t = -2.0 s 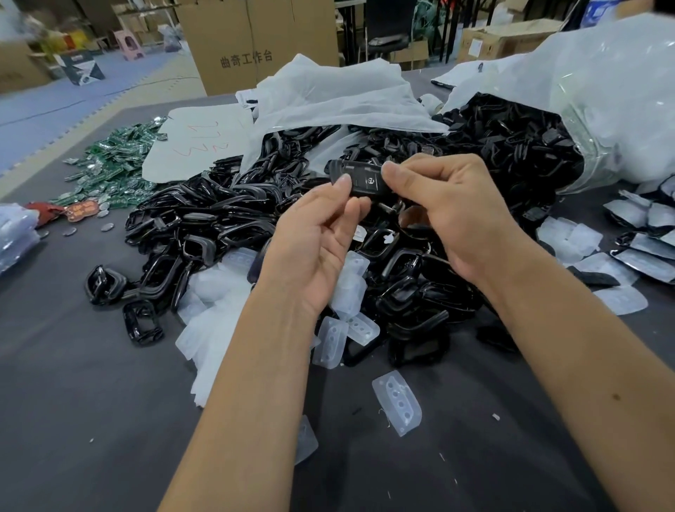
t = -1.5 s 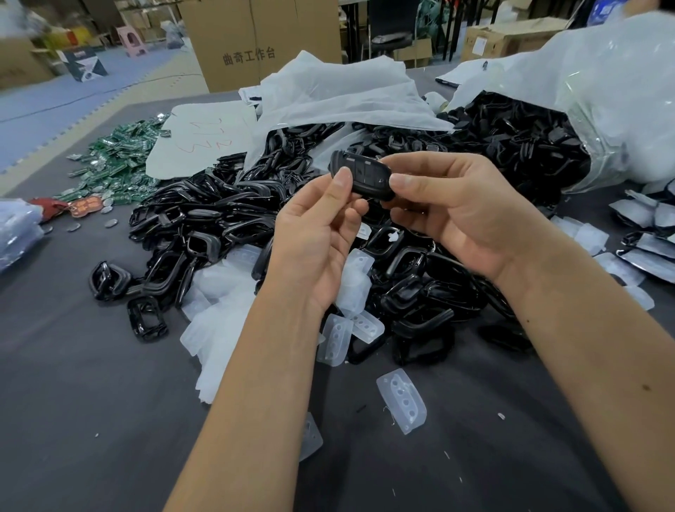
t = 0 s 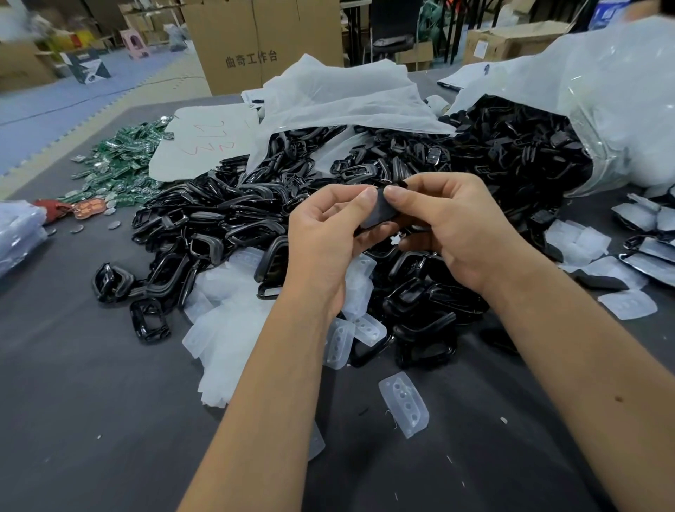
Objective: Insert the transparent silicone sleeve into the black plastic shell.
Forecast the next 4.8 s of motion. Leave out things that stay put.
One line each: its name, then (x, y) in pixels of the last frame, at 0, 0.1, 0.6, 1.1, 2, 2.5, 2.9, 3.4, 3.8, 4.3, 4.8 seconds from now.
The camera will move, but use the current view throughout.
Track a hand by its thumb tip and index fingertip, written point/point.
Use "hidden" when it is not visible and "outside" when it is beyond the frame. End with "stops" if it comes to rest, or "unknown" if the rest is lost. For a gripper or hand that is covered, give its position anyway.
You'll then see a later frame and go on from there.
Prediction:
black plastic shell with silicone sleeve: (377, 208) (378, 209) (379, 201) (380, 200) (380, 207) (382, 208) (380, 194) (369, 197) (370, 205) (366, 209) (366, 210)
left hand: (369, 199)/(376, 201) (372, 199)/(377, 201) (374, 205)/(375, 199) (380, 205)/(378, 197) (378, 210)/(375, 206) (379, 211)/(378, 204) (363, 203)/(349, 207) (355, 194)/(346, 203) (353, 200)/(349, 208) (355, 209)/(347, 197) (362, 204)/(362, 198)
right hand: (384, 194)/(386, 205) (384, 193)/(391, 204) (393, 188)/(395, 184) (389, 184)/(396, 185) (393, 187)/(397, 194) (395, 193)/(394, 198) (400, 184)/(400, 189) (386, 193)/(390, 190) (385, 198)/(388, 199) stops

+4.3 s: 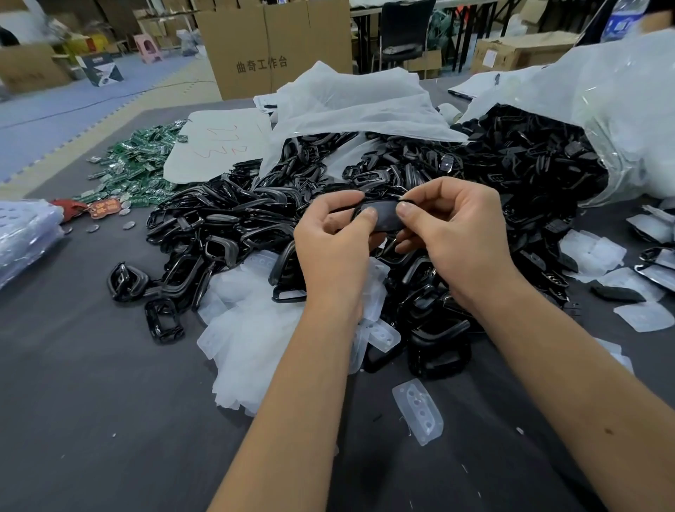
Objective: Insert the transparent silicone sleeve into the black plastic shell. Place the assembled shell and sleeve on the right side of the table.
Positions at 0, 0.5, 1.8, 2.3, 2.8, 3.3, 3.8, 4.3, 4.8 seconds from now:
black plastic shell with silicone sleeve: (382, 215) (382, 216) (379, 225) (386, 198) (381, 205) (390, 204) (410, 211) (431, 242) (459, 250)
left hand: (370, 215)/(363, 203) (378, 211)/(379, 205) (369, 222)/(372, 220) (370, 199)/(382, 199) (365, 200)/(371, 205) (375, 201)/(382, 200) (394, 216)/(390, 195) (412, 249)/(410, 228) (444, 261)/(454, 253)
right hand: (400, 208)/(404, 208) (399, 207)/(400, 207) (391, 231)/(379, 211) (411, 203)/(398, 209) (400, 212)/(392, 197) (405, 203)/(392, 197) (432, 220)/(416, 205) (454, 254)/(433, 229) (495, 257)/(472, 249)

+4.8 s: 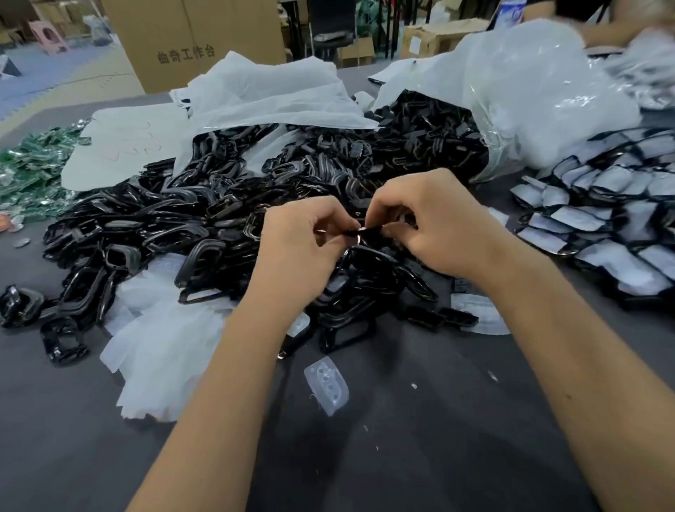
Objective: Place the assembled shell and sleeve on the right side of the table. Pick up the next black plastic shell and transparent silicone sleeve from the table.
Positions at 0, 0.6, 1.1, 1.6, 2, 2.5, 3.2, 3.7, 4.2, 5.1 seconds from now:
black plastic shell with silicone sleeve: (361, 231) (559, 212) hidden hidden hidden hidden hidden hidden hidden hidden
black plastic shell frame: hidden hidden hidden (310, 216) (260, 195) (189, 195) (232, 208) (235, 206) (172, 181) (277, 209)
left hand: (350, 243)/(355, 234) (530, 231)/(538, 219) (370, 231)/(382, 219) (305, 222)/(310, 211) (247, 185)/(248, 190) (175, 187)/(174, 194) (218, 202)/(220, 205) (225, 198)/(227, 203) (159, 177)/(160, 183) (263, 216)/(269, 204)
right hand: (392, 234)/(370, 229) (574, 207)/(558, 206) (410, 204)/(394, 198) (355, 196)/(342, 186) (299, 198)/(303, 195) (302, 227)/(293, 207) (316, 193)/(308, 183) (350, 180)/(354, 165) (370, 165)/(348, 145) (387, 267)/(379, 249)

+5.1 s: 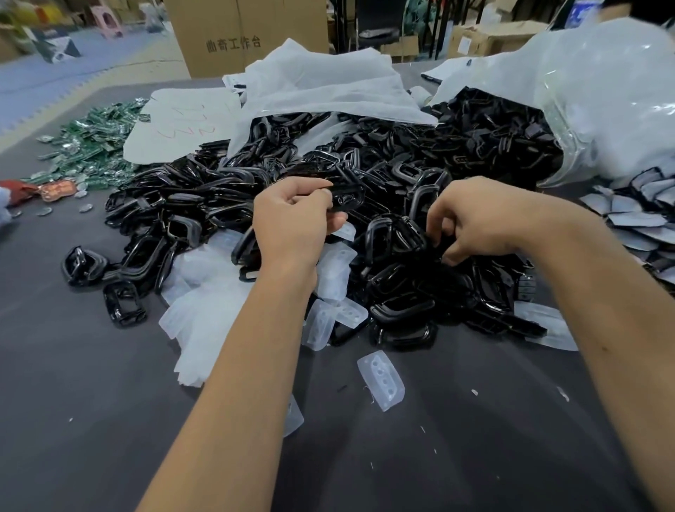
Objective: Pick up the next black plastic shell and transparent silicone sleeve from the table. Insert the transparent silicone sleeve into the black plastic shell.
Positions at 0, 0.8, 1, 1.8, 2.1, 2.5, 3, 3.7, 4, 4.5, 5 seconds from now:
black plastic shell frame: (337, 196) (348, 201) (347, 201) (350, 202) (356, 198) (355, 202) (356, 197) (302, 174) (307, 180) (318, 190) (332, 195)
black plastic button panel: hidden (372, 186) (371, 186) (373, 175) (362, 194) (358, 201) (357, 197) (304, 173) (309, 179) hidden hidden
transparent silicone sleeve: hidden hidden hidden hidden hidden hidden hidden hidden (338, 234) (361, 180) (391, 175)
left hand: (322, 203)/(330, 191) (334, 201)/(341, 192) (330, 207)/(340, 192) (335, 209)/(343, 188) (332, 210)/(345, 188) (332, 211)/(347, 190) (348, 200)/(345, 189) (297, 179)/(287, 173) (303, 183)/(293, 177) (321, 189)/(312, 184) (335, 198)/(332, 188)
right hand: (441, 267)/(435, 247) (387, 187)/(363, 183) (385, 194)/(362, 183) (379, 184)/(365, 160) (378, 187)/(371, 185) (373, 193)/(376, 195) (364, 195)/(374, 195) (338, 272)/(334, 256) (336, 256)/(336, 251) (367, 183)/(378, 185) (383, 165)/(408, 177)

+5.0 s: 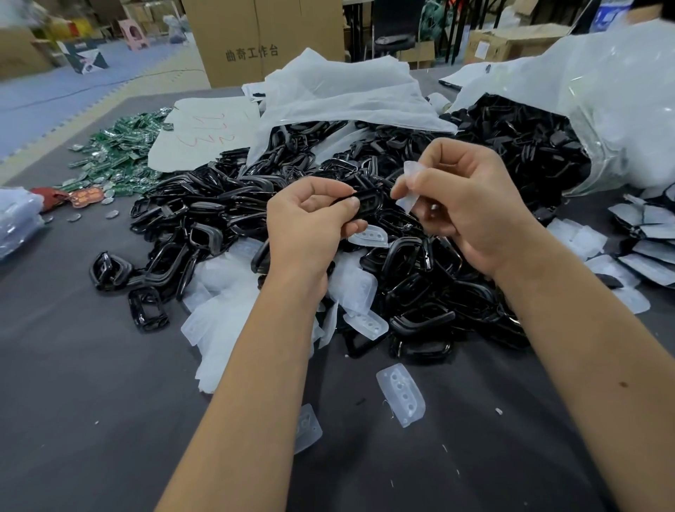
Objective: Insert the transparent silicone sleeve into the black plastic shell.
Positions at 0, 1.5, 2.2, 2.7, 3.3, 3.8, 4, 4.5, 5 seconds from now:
black plastic shell frame: (350, 205) (347, 241) (345, 240) (337, 214) (337, 200) (366, 202) (367, 204) (373, 202) (374, 203)
transparent silicone sleeve: (410, 187) (375, 216) (374, 216) (400, 171) (383, 179) (376, 199) stops
left hand: (353, 208)/(350, 199) (352, 241)/(365, 228) (357, 238)/(369, 225) (351, 218)/(345, 185) (346, 200)/(343, 187) (348, 196)/(360, 190) (338, 183)/(362, 190) (343, 178)/(371, 190) (347, 207)/(373, 191)
right hand: (403, 176)/(428, 188) (391, 192)/(415, 205) (376, 196)/(375, 204) (402, 163)/(404, 173) (390, 177)/(390, 168) (384, 191)/(391, 192) (386, 192)/(391, 195) (388, 188)/(404, 190) (389, 186)/(406, 192)

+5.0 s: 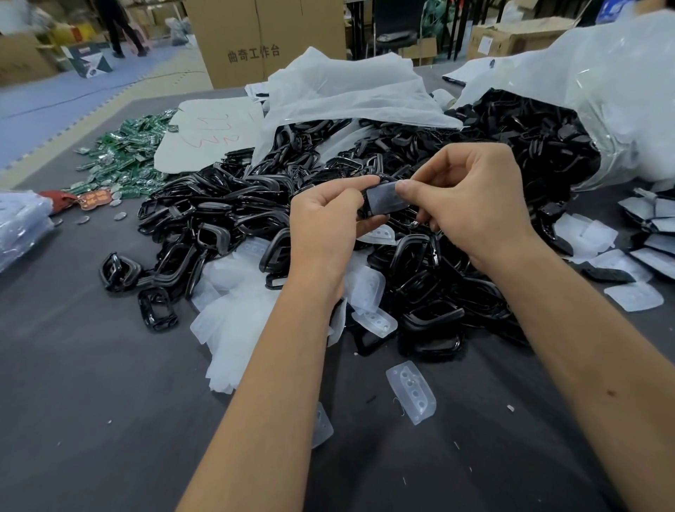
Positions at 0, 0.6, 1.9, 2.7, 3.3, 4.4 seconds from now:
left hand: (355, 204)/(381, 188) (361, 200)/(380, 188) (380, 206)/(384, 185) (367, 202)/(370, 186) (374, 204)/(374, 186) (380, 206)/(370, 206)
right hand: (397, 182)/(414, 188) (396, 183)/(414, 188) (401, 193)/(404, 189) (402, 170)/(394, 187) (396, 185)/(397, 187) (391, 184)/(389, 198)

